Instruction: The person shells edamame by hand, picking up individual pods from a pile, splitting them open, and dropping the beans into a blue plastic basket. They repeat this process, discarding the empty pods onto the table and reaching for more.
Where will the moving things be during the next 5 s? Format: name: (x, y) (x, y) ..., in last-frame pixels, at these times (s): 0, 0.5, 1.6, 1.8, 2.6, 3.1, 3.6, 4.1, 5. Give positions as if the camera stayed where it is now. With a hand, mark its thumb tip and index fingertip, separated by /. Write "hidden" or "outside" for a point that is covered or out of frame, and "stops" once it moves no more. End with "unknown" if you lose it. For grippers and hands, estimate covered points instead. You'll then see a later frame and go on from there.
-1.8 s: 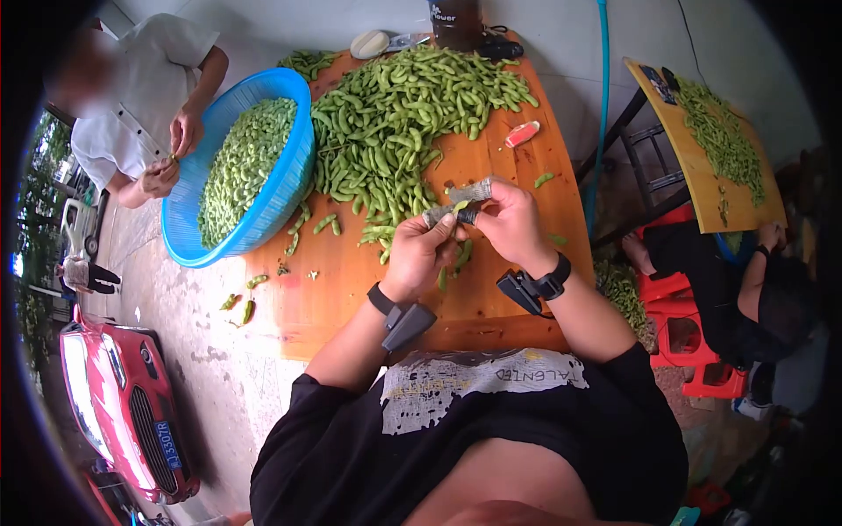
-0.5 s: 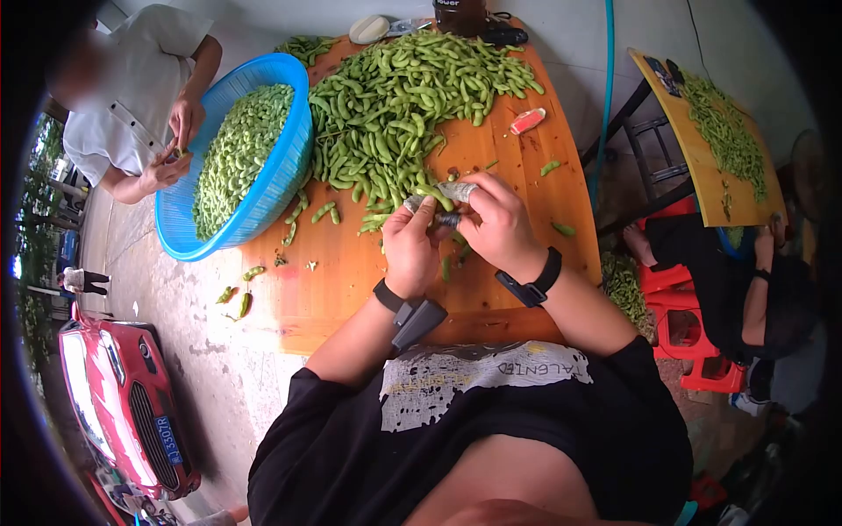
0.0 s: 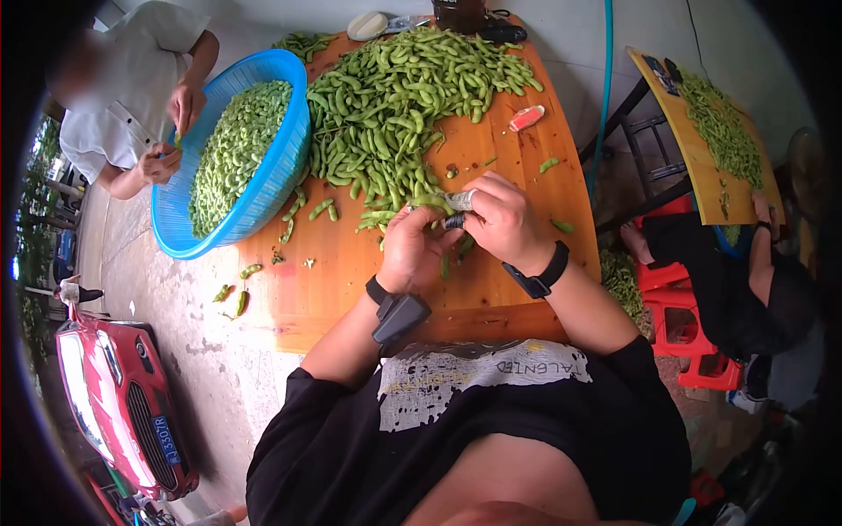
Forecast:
green edamame pod: (434, 203) (439, 201) (578, 215) stops
green edamame pod: hidden hidden hidden hidden (460, 200) (489, 211) (532, 252) stops
green edamame pod: hidden hidden hidden hidden hidden hidden hidden (463, 206) (451, 218)
left hand: (433, 209)/(437, 202) (444, 208)/(455, 201) (384, 176)/(395, 177) (393, 178)/(399, 182) (451, 207)/(453, 220) (449, 203)/(453, 227) (407, 182)/(411, 194) (443, 200)/(451, 214) (443, 209)/(453, 219)
right hand: (472, 209)/(475, 207) (470, 199)/(469, 195) (497, 195)/(483, 186) (455, 192)/(450, 186) (465, 211)/(457, 201) (501, 217)/(494, 204) (440, 139)/(436, 134) (463, 211)/(454, 196) (468, 215)/(462, 207)

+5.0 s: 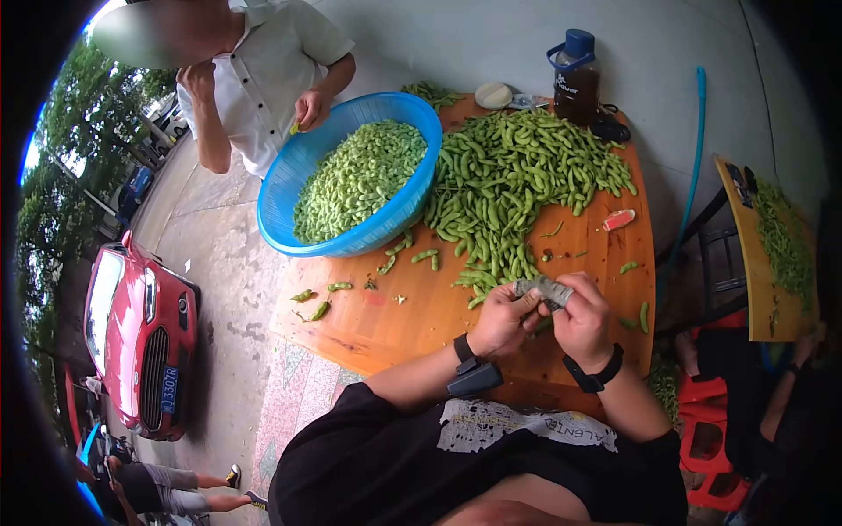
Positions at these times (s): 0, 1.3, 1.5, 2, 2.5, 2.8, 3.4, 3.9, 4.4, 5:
green edamame pod: (542, 297) (546, 303) (545, 305) (538, 283) (539, 288) (562, 282) (616, 265) stops
left hand: (538, 288)/(544, 298) (545, 313)/(548, 311) (538, 311)/(543, 307) (538, 290)/(540, 292) (541, 294)/(549, 298) (515, 262)/(522, 264) (503, 253)/(508, 254) (546, 293)/(552, 302) (542, 289)/(547, 306) (547, 302)/(548, 313)
right hand: (558, 298)/(556, 291) (557, 308)/(555, 297) (557, 305)/(556, 298) (563, 293)/(558, 282) (573, 295)/(568, 290) (608, 282)/(600, 261) (542, 279)/(537, 266) (559, 286)/(555, 271) (568, 288)/(563, 277) (561, 289)/(548, 281)

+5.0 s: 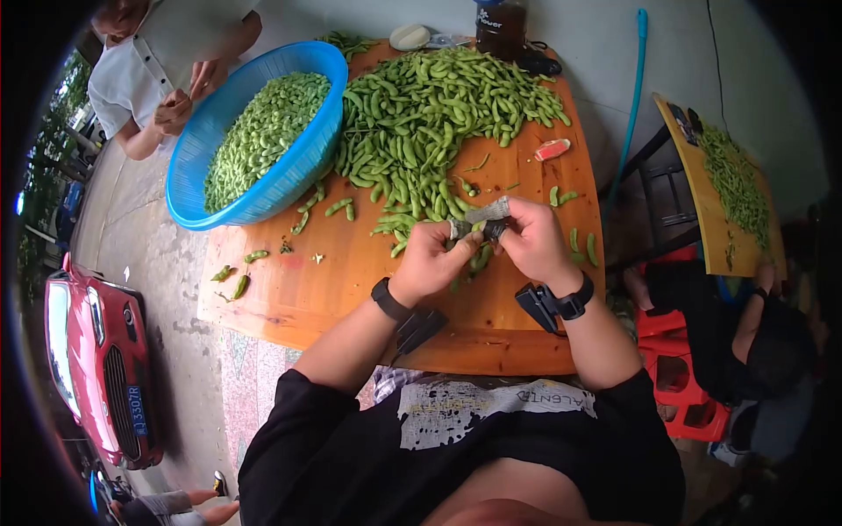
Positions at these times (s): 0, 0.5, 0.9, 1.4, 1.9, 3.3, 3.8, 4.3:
green edamame pod: (478, 227) (480, 255) (462, 220) (466, 225) (464, 220) (477, 219) (478, 223) (471, 225)
left hand: (479, 239)/(483, 252) (473, 246)/(477, 261) (454, 223)/(463, 228) (462, 226)/(466, 227) (464, 220)/(467, 217) (467, 228)/(463, 243) (468, 225)/(463, 239) (462, 214)/(471, 229)

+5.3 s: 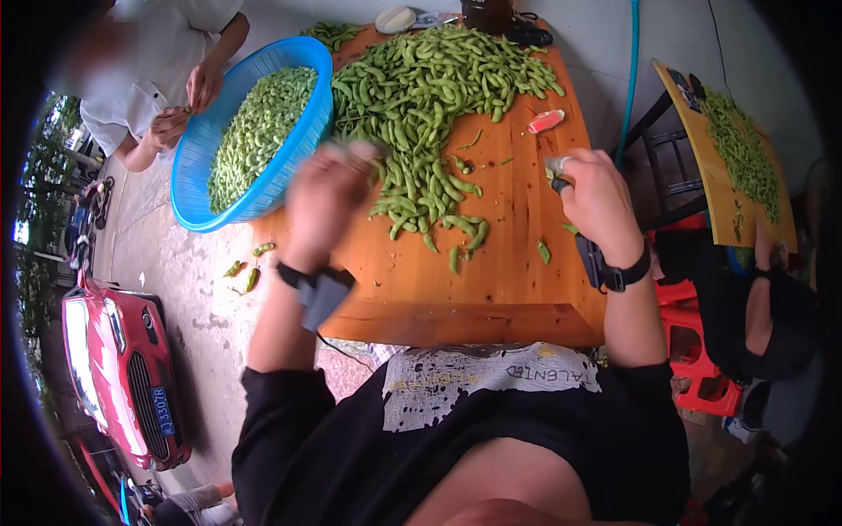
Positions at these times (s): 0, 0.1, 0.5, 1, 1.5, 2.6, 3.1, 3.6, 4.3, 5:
green edamame pod: (553, 175) (557, 179) (573, 195) stops
green edamame pod: hidden hidden (466, 191) (480, 192) (466, 194) (464, 193) (527, 163) hidden hidden hidden
green edamame pod: hidden hidden hidden hidden hidden hidden hidden (458, 170) (465, 189) (466, 199)
left hand: (364, 151)/(373, 157) (304, 97)/(300, 99) (394, 157)/(388, 143) (466, 196)/(471, 204) (465, 201)/(470, 202) (449, 182)/(462, 198) (436, 187)/(444, 179) (418, 166)/(424, 171) (453, 193)/(465, 201) (458, 200)/(469, 209)
right hand: (566, 179)/(548, 161) (530, 195)/(516, 181) (485, 207)/(469, 189) (484, 194)/(479, 179) (489, 188)/(479, 180) (476, 193)/(467, 188) (543, 173)/(527, 156) (475, 179)/(464, 166) (476, 190)/(471, 174) (486, 196)/(479, 186)

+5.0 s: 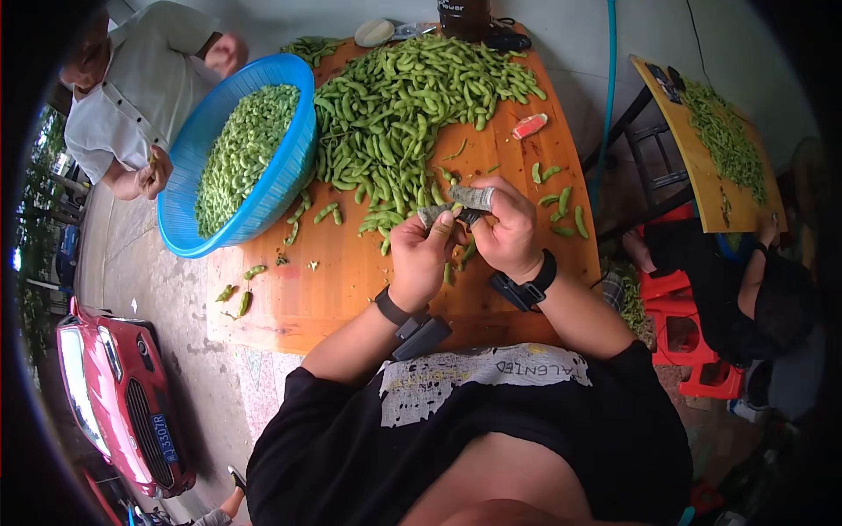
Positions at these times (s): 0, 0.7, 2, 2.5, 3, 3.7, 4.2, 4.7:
green edamame pod: (457, 210) (453, 213) (462, 223) (582, 217) stops
green edamame pod: hidden hidden hidden hidden (460, 189) (463, 204) (456, 216) (430, 194)
left hand: (448, 211)/(460, 220) (446, 213)/(450, 233) (449, 224)/(462, 224) (363, 175)/(374, 174) (442, 201)/(448, 205) (455, 213)/(464, 218) (444, 211)/(457, 224) (423, 196)/(433, 205)
right hand: (476, 206)/(468, 197) (476, 208)/(458, 196) (479, 206)/(468, 190) (457, 181)/(447, 172) (462, 195)/(450, 182) (488, 201)/(468, 192) (475, 204)/(458, 194) (463, 216)/(459, 197)

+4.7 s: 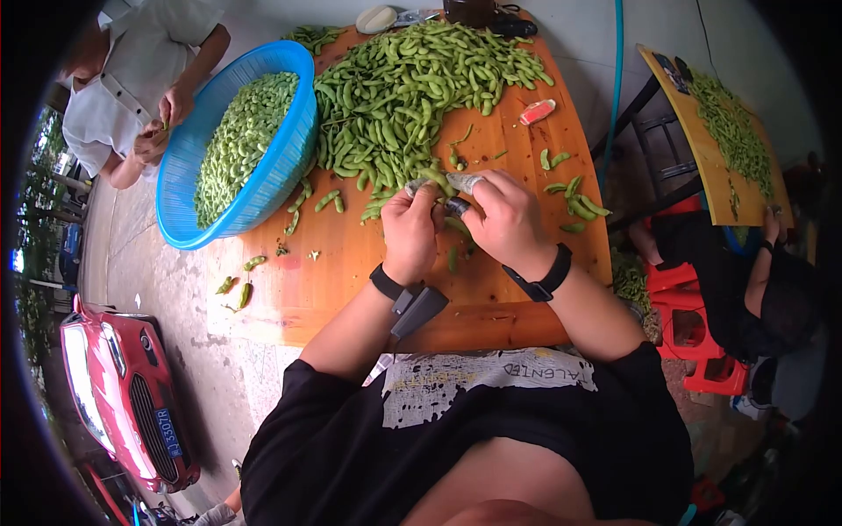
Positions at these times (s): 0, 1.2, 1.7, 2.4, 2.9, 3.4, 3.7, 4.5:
green edamame pod: (435, 179) (458, 217) (453, 231) hidden hidden hidden hidden hidden
green edamame pod: hidden hidden hidden hidden (474, 178) (462, 192) (460, 196) (437, 198)
left hand: (428, 181)/(438, 190) (455, 201)/(463, 211) (455, 211)/(460, 214) (283, 97)/(259, 84) (463, 189)/(472, 190) (462, 194)/(468, 199) (457, 194)/(466, 208) (452, 195)/(458, 189)
right hand: (470, 202)/(467, 182) (485, 194)/(483, 192) (482, 204)/(477, 197) (462, 216)/(461, 209) (478, 183)/(471, 172) (481, 186)/(467, 174) (479, 186)/(464, 174) (470, 189)/(469, 184)

